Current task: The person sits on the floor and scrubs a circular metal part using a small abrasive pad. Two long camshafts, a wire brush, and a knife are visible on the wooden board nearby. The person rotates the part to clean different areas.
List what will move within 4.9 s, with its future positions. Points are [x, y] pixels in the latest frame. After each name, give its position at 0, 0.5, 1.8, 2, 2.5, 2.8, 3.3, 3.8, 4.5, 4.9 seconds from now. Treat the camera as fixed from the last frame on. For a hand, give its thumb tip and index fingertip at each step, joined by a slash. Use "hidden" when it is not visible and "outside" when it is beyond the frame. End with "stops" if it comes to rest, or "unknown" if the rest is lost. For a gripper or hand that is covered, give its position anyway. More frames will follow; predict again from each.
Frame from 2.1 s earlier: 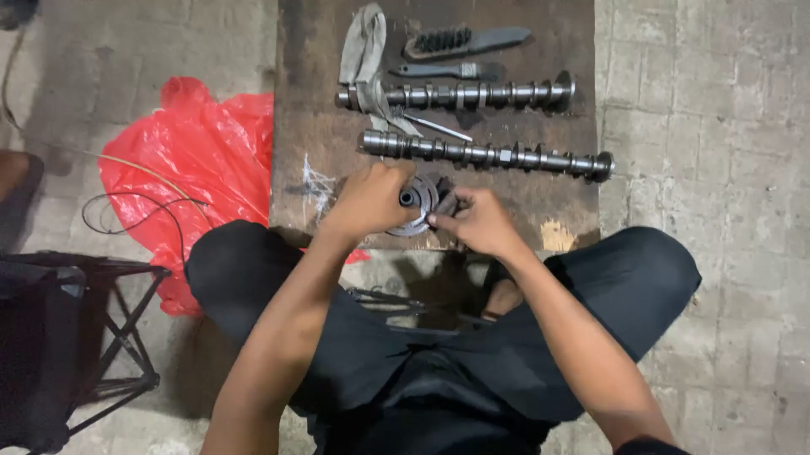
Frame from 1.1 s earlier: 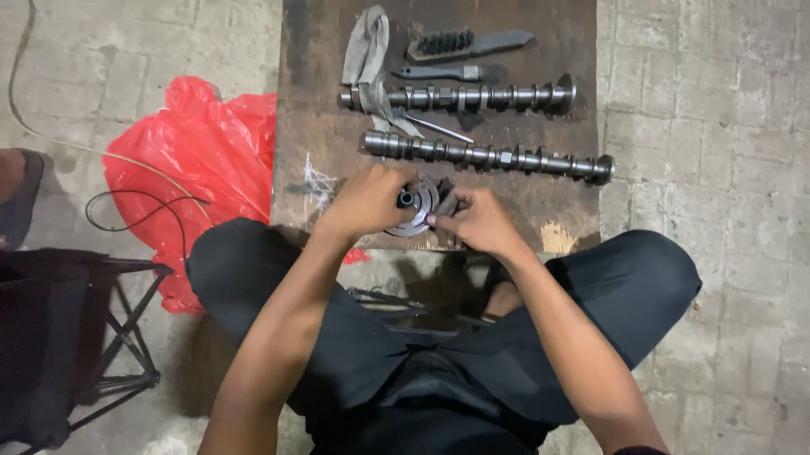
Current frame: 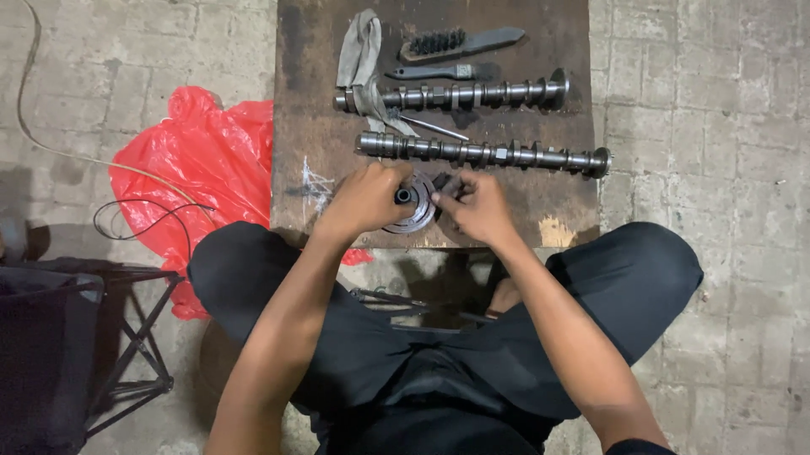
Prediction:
small dark abrasive pad: [449, 190] [448, 189] [453, 179] [453, 177] [455, 181] [450, 187] [446, 192] [471, 185] [445, 189] [440, 196]
right hand: [438, 198]/[444, 196] [434, 201]/[442, 201] [446, 185]/[447, 173] [454, 187]/[451, 177] [449, 191]/[449, 186] [440, 198]/[441, 193] [431, 204]/[436, 199] [465, 205]/[467, 197] [436, 201]/[438, 197] [434, 213]/[437, 207]

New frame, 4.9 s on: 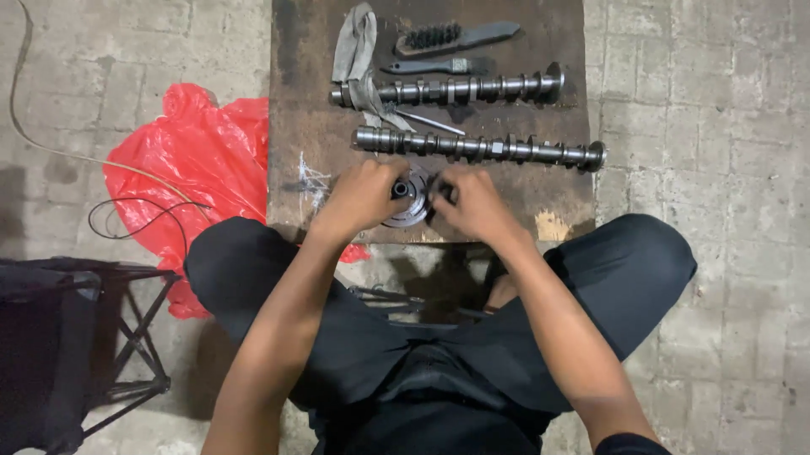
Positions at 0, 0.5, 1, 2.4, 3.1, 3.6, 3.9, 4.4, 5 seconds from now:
small dark abrasive pad: [439, 191] [439, 186] [437, 197] [442, 173] [439, 178] [440, 176] [439, 176] [436, 181] [437, 172]
left hand: [408, 206]/[406, 176] [407, 206]/[406, 178] [408, 206]/[404, 180] [419, 196]/[413, 184] [424, 182]/[433, 171] [426, 177]/[437, 159] [427, 178]/[437, 156] [432, 180]/[433, 172] [437, 181]/[439, 159]
right hand: [434, 208]/[436, 202] [436, 198]/[436, 196] [436, 208]/[439, 207] [446, 193]/[448, 166] [446, 181]/[445, 169] [445, 180]/[447, 168] [448, 173]/[442, 169] [434, 191]/[438, 170] [441, 181]/[444, 162]

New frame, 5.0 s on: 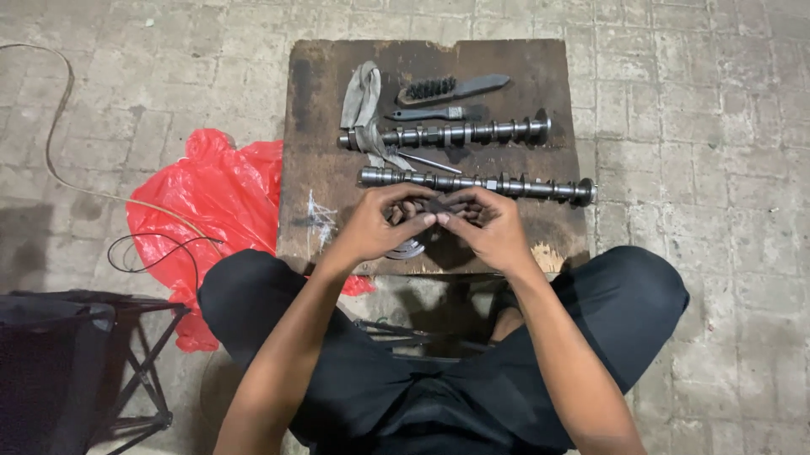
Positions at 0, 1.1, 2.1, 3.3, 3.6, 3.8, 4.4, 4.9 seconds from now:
small dark abrasive pad: [437, 207] [429, 235] [431, 239] [436, 238] [437, 235] [426, 248] [427, 246] [442, 229]
left hand: [436, 216]/[437, 196] [407, 238]/[405, 218] [409, 240]/[407, 215] [412, 238]/[407, 215] [411, 237]/[406, 216] [414, 234]/[406, 214] [418, 226]/[403, 217] [413, 221]/[403, 217]
right hand: [440, 216]/[443, 198] [434, 238]/[432, 236] [427, 248]/[430, 241] [430, 243]/[433, 239] [433, 239]/[433, 237] [423, 258]/[421, 256] [424, 259]/[423, 255] [440, 230]/[443, 227]

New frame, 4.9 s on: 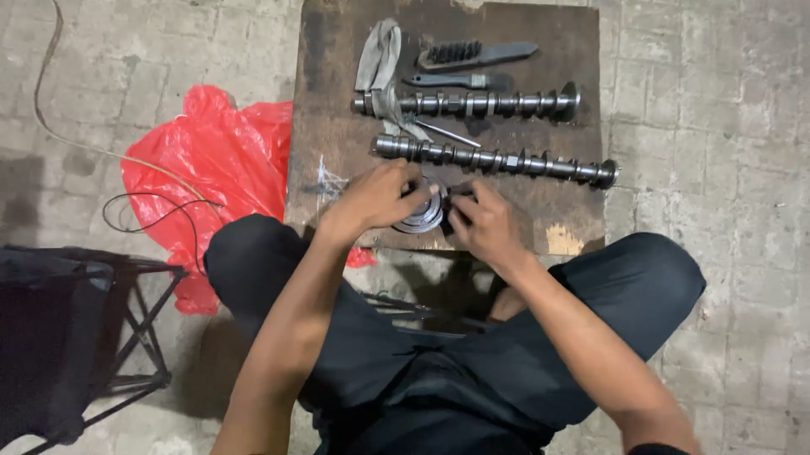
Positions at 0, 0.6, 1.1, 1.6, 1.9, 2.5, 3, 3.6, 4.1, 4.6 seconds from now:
small dark abrasive pad: [453, 206] [445, 212] [436, 224] [442, 214] [447, 208] [439, 214] [439, 211] [448, 203] [437, 220] [445, 211]
left hand: [427, 196]/[416, 191] [424, 216]/[423, 197] [409, 210]/[421, 191] stops
right hand: [451, 207]/[454, 204] [439, 211]/[443, 210] [430, 235]/[433, 228] [438, 214]/[439, 208] [442, 212]/[440, 205] [437, 226]/[434, 220] [437, 224]/[439, 223] [442, 210]/[445, 204] [430, 232]/[430, 226] [440, 220]/[440, 214]

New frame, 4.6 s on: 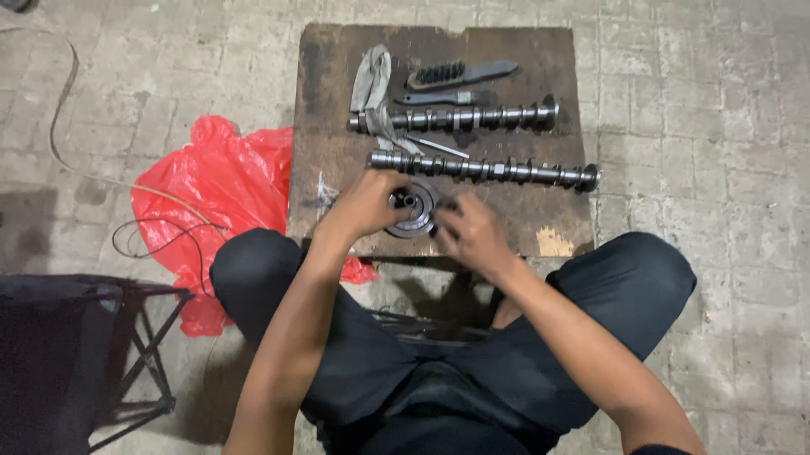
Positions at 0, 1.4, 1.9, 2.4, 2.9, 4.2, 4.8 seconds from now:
small dark abrasive pad: [442, 215] [448, 221] [451, 221] [453, 221] [590, 215] hidden [468, 217]
left hand: [410, 215]/[412, 192] [412, 219]/[413, 190] [412, 217]/[414, 189] [413, 214]/[416, 187] [410, 219]/[415, 198] [411, 230]/[411, 210] [409, 226]/[416, 201]
right hand: [437, 224]/[437, 218] [446, 221]/[449, 217] [448, 221]/[453, 220] [450, 216]/[458, 219] [577, 201]/[570, 205] [612, 227]/[604, 240] [459, 214]/[461, 206]

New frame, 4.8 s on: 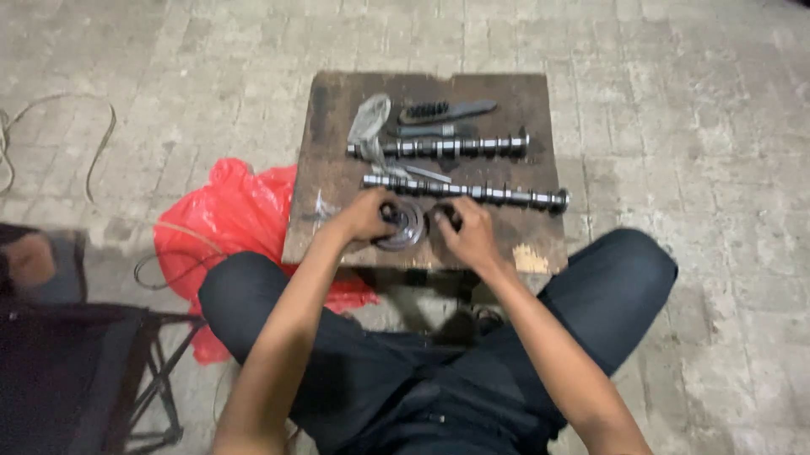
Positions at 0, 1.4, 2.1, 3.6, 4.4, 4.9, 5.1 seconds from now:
small dark abrasive pad: [445, 216] [424, 223] [425, 225] [424, 224] [412, 244] [421, 235] [419, 234]
right hand: [437, 214]/[438, 207] [419, 228]/[422, 225] [421, 227]/[426, 226] [420, 223]/[424, 223] [411, 244]/[417, 248] [419, 233]/[427, 236] [413, 239]/[421, 237]

